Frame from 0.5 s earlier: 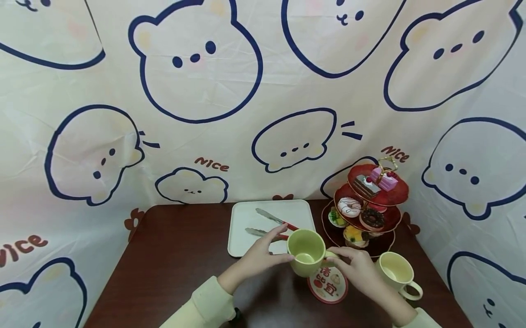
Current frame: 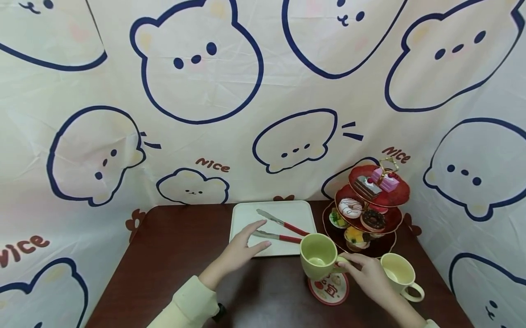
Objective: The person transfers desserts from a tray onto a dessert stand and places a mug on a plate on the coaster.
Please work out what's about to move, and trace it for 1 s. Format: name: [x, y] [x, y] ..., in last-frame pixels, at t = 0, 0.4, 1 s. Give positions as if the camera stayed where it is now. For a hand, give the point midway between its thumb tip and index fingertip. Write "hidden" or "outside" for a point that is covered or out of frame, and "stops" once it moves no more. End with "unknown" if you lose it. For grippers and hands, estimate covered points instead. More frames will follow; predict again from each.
light green mug: [318, 256] [324, 261] [331, 267]
left hand: [263, 231] [246, 226] [231, 221]
right hand: [332, 259] [339, 266] [345, 274]

